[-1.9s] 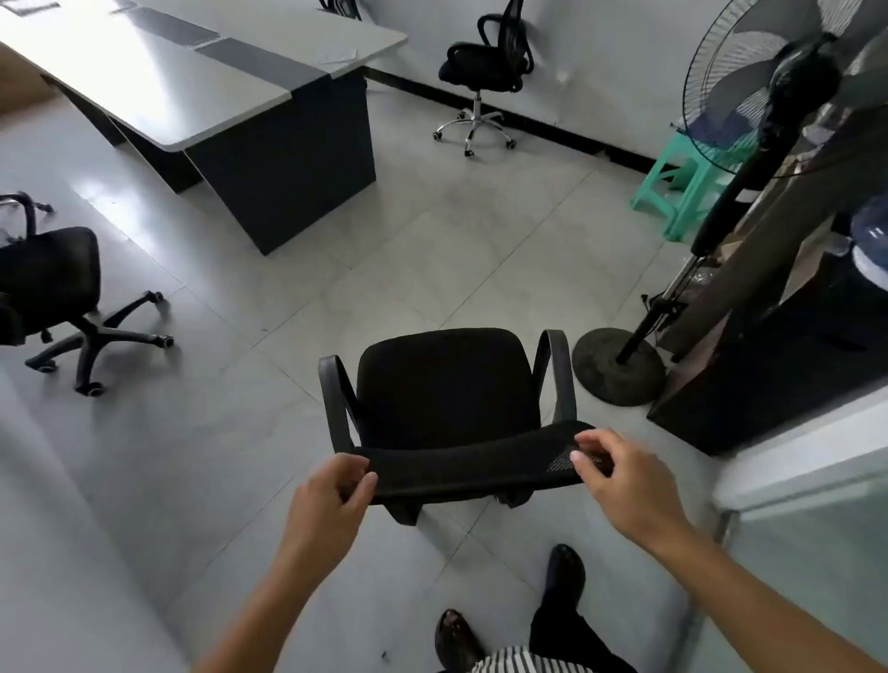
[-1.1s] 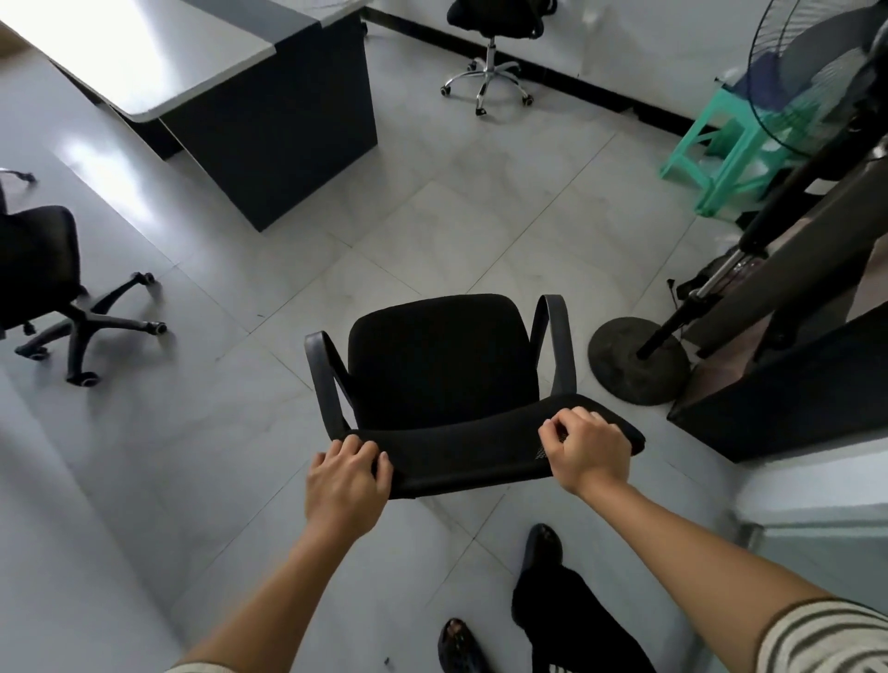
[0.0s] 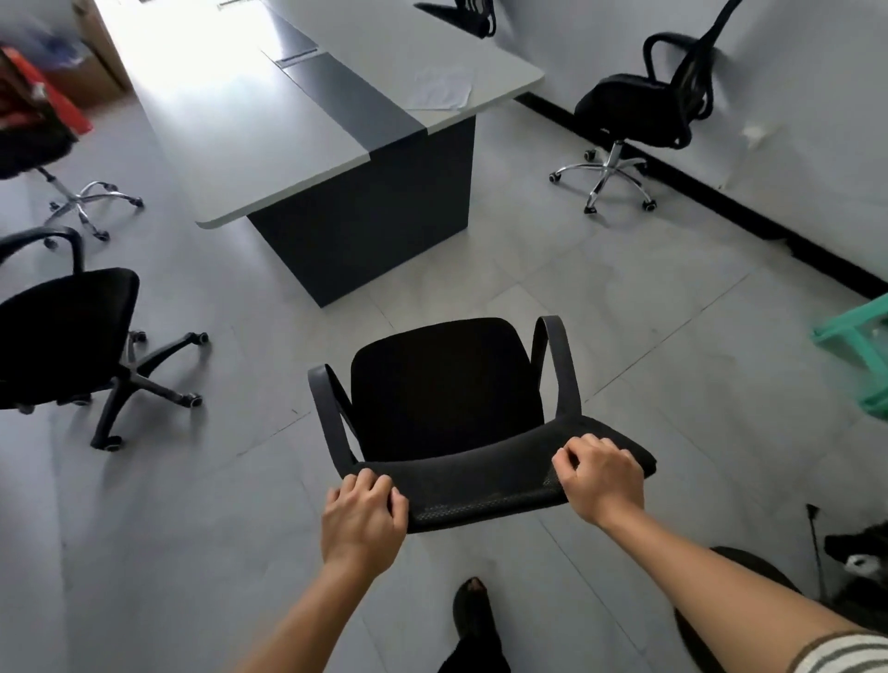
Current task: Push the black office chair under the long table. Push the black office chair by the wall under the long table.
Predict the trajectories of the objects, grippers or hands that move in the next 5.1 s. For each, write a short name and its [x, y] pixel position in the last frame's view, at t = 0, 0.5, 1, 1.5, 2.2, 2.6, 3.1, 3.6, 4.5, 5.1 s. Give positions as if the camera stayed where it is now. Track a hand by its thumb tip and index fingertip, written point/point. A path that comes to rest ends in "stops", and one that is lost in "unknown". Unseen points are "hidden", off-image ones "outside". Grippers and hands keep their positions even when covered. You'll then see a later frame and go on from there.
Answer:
black mesh office chair: [451, 423] [462, 346] [451, 299] [428, 268] stops
left hand: [395, 494]/[389, 511] [416, 316]/[410, 334] [448, 231]/[444, 247] [427, 182]/[426, 197] [419, 172]/[419, 188] [504, 135]/[507, 135] [622, 113]/[622, 117] [681, 52]/[685, 51] outside outside/[736, 3]
right hand: [565, 449]/[573, 469] [543, 294]/[551, 314] [536, 192]/[544, 206] [502, 146]/[510, 158] [501, 137]/[503, 149] [598, 160]/[597, 156] [745, 155]/[743, 149] [794, 95]/[794, 88] outside outside

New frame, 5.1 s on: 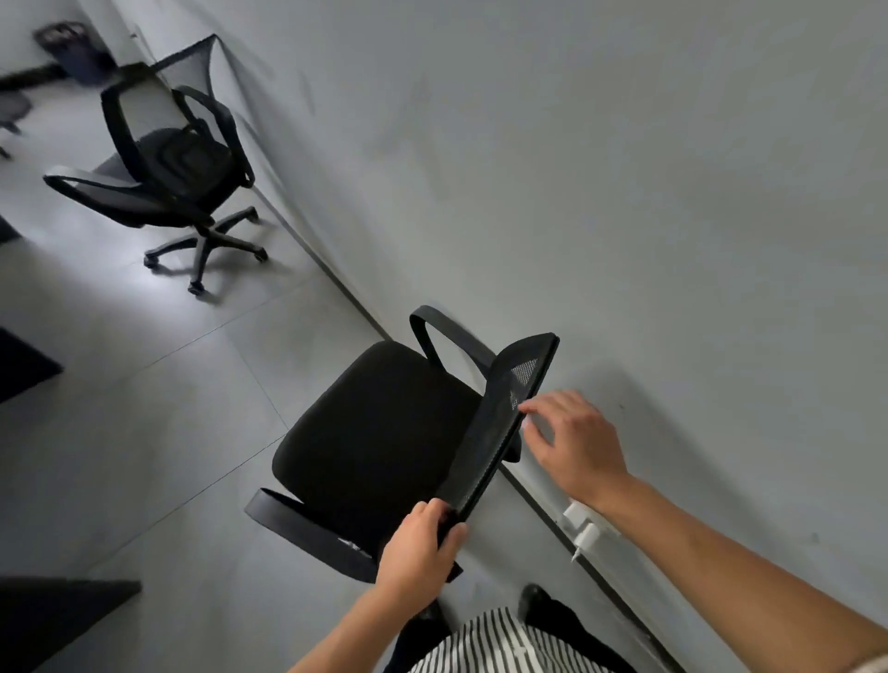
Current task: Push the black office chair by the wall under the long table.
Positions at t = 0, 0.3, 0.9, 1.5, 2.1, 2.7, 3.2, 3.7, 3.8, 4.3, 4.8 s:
black office chair with chrome base: [409, 444] [403, 447] [353, 418] [258, 401] [157, 403] [81, 397] [46, 381] [41, 385] [37, 382] [34, 380] [17, 361]
left hand: [467, 518]/[457, 508] [430, 507]/[425, 509] [339, 454]/[340, 474] [237, 383]/[246, 406] [87, 362]/[103, 379] outside outside outside outside outside outside
right hand: [528, 420]/[523, 414] [486, 378]/[502, 392] [393, 326]/[415, 343] [257, 268]/[282, 281] [92, 255]/[126, 262] outside outside outside outside outside [2, 176]/[7, 181]

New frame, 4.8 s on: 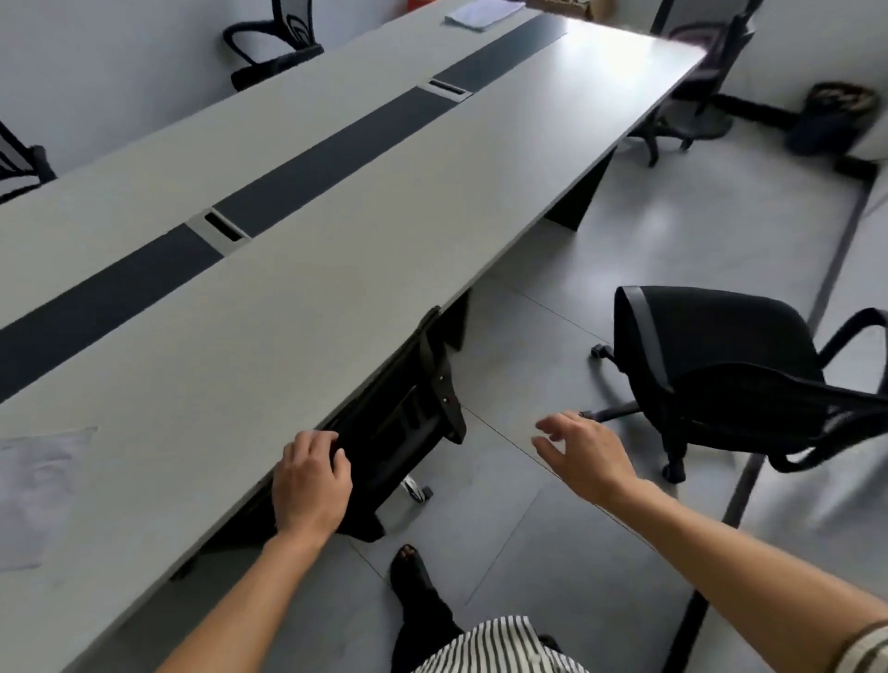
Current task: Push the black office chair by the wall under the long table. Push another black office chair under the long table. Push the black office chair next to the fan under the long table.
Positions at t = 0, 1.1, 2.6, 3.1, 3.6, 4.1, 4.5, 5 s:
black office chair with chrome base: [388, 437] hidden [493, 306] [493, 306] [493, 306] [493, 306] [493, 306] hidden
black mesh office chair: [728, 368] [829, 333] [636, 238] [592, 232] [575, 247] [570, 258] [535, 274] [535, 274]
left hand: [340, 453]/[335, 443] [886, 384]/[871, 366] [727, 179]/[688, 208] [710, 148]/[693, 182] [637, 149]/[637, 167] [646, 140]/[642, 163] [713, 94]/[708, 99] [784, 58]/[786, 58]
right hand: [534, 437]/[537, 426] outside [791, 172]/[789, 193] [730, 119]/[734, 134] [680, 108]/[683, 123] [681, 105]/[681, 122] [751, 86]/[749, 89] [855, 82]/[855, 79]

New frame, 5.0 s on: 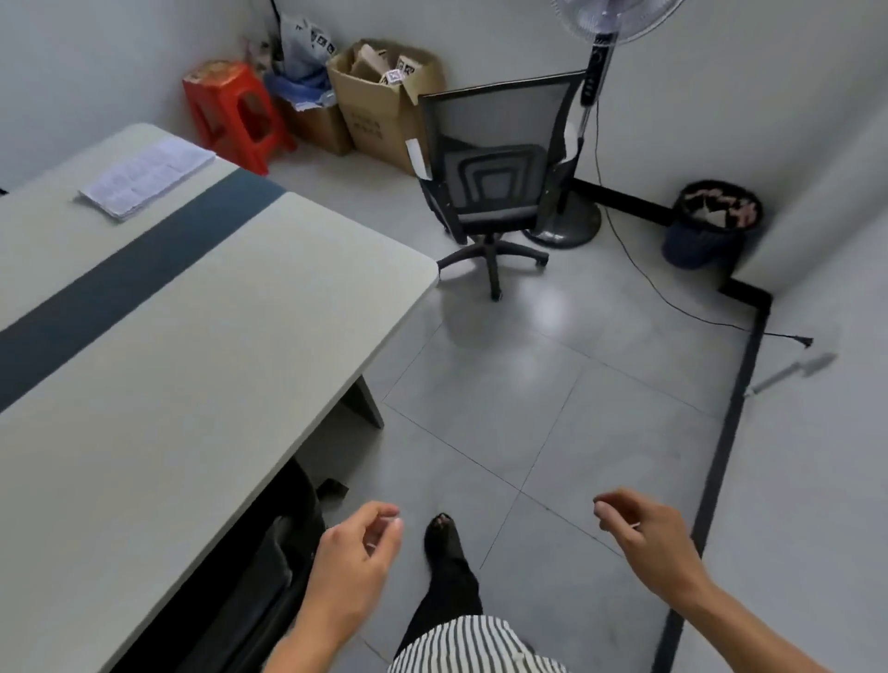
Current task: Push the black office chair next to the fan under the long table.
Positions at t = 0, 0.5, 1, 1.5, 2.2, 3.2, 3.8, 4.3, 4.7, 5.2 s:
black mesh office chair: [497, 173] [497, 173] [497, 173] [497, 173] [492, 159] [420, 167] [368, 168] [337, 178] [317, 192] [310, 189]
left hand: [401, 527]/[407, 525] [462, 286]/[467, 281] [531, 131]/[532, 133] [482, 56]/[482, 57] [462, 82]/[463, 99] [443, 96]/[449, 112] [401, 89]/[411, 104] [374, 81]/[387, 98] [350, 93]/[364, 107] [334, 92]/[348, 104]
right hand: [594, 510]/[590, 511] [657, 349]/[651, 346] [676, 188]/[674, 184] [603, 48]/[599, 46] [540, 67]/[552, 82] [462, 51]/[469, 64] [386, 41]/[392, 58] [318, 47]/[322, 66] [286, 64]/[291, 82] [266, 68]/[274, 83]

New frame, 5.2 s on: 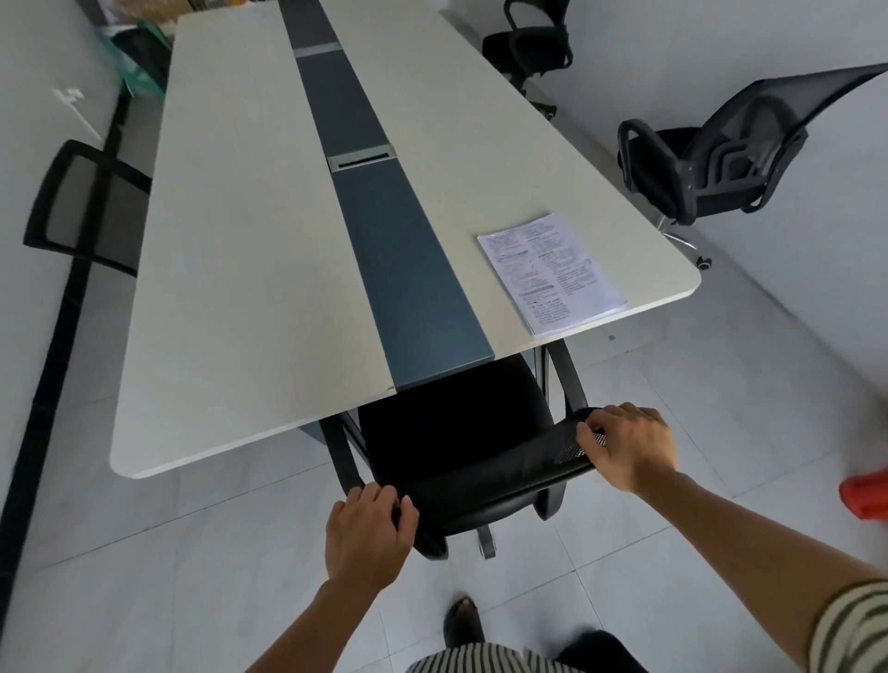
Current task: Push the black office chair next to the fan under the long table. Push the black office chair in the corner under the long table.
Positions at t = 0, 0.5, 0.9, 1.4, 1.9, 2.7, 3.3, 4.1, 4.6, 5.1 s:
black mesh office chair: [465, 447] [567, 269] stops
black office chair with chrome base: [715, 160] [715, 160] [715, 160] [715, 160] [715, 160] [715, 160] [728, 139] [657, 123] [628, 116] [605, 98]
left hand: [404, 501]/[395, 525] [512, 497]/[514, 501] [749, 475]/[763, 479] [877, 298]/outside outside [837, 54]/[840, 54] [783, 67]/[776, 81] [739, 68]/[739, 82] [707, 72]/[711, 82] [671, 58]/[676, 71]
right hand: [582, 423]/[594, 442] [697, 480]/[689, 468] outside outside outside outside [853, 54]/[853, 70] [741, 41]/[744, 52] [681, 39]/[684, 48] [619, 32]/[618, 43]

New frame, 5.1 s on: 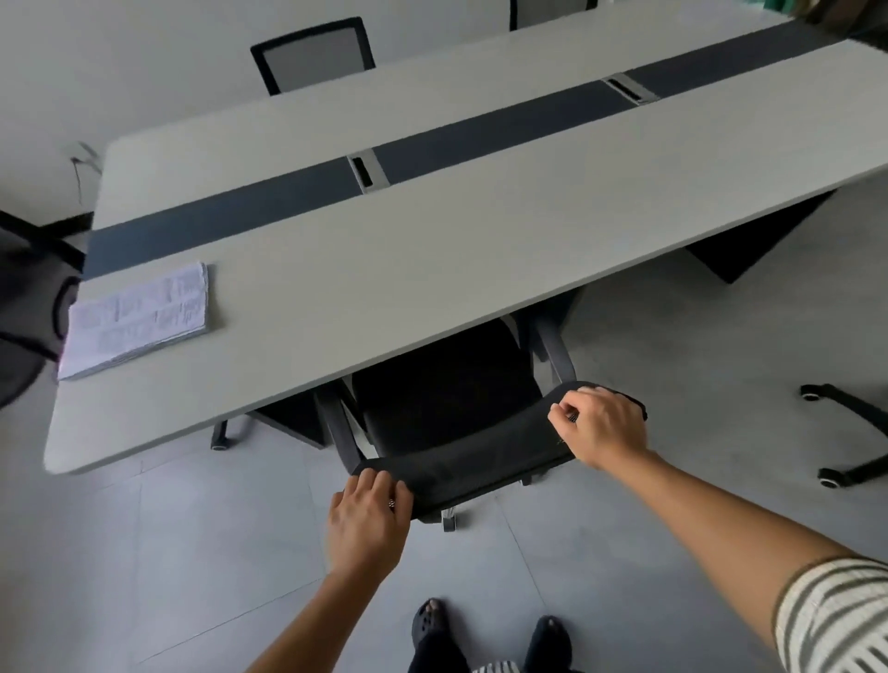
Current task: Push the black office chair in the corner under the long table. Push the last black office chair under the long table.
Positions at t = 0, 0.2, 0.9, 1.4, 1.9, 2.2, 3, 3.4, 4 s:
black office chair with chrome base: [458, 416] [443, 403] [401, 365] [398, 355] [476, 342] [476, 342] hidden hidden hidden
black mesh office chair: [860, 437] [860, 437] [860, 437] [860, 437] [860, 437] [860, 437] [860, 437] outside outside
left hand: [402, 483]/[393, 507] [386, 452]/[380, 475] [317, 380]/[312, 399] [346, 373]/[343, 383] [563, 388]/[571, 385] [692, 391]/[712, 383] outside outside outside
right hand: [561, 402]/[572, 419] [537, 364]/[551, 383] [460, 323]/[474, 338] [477, 335]/[480, 341] [758, 468]/[758, 463] outside outside outside outside

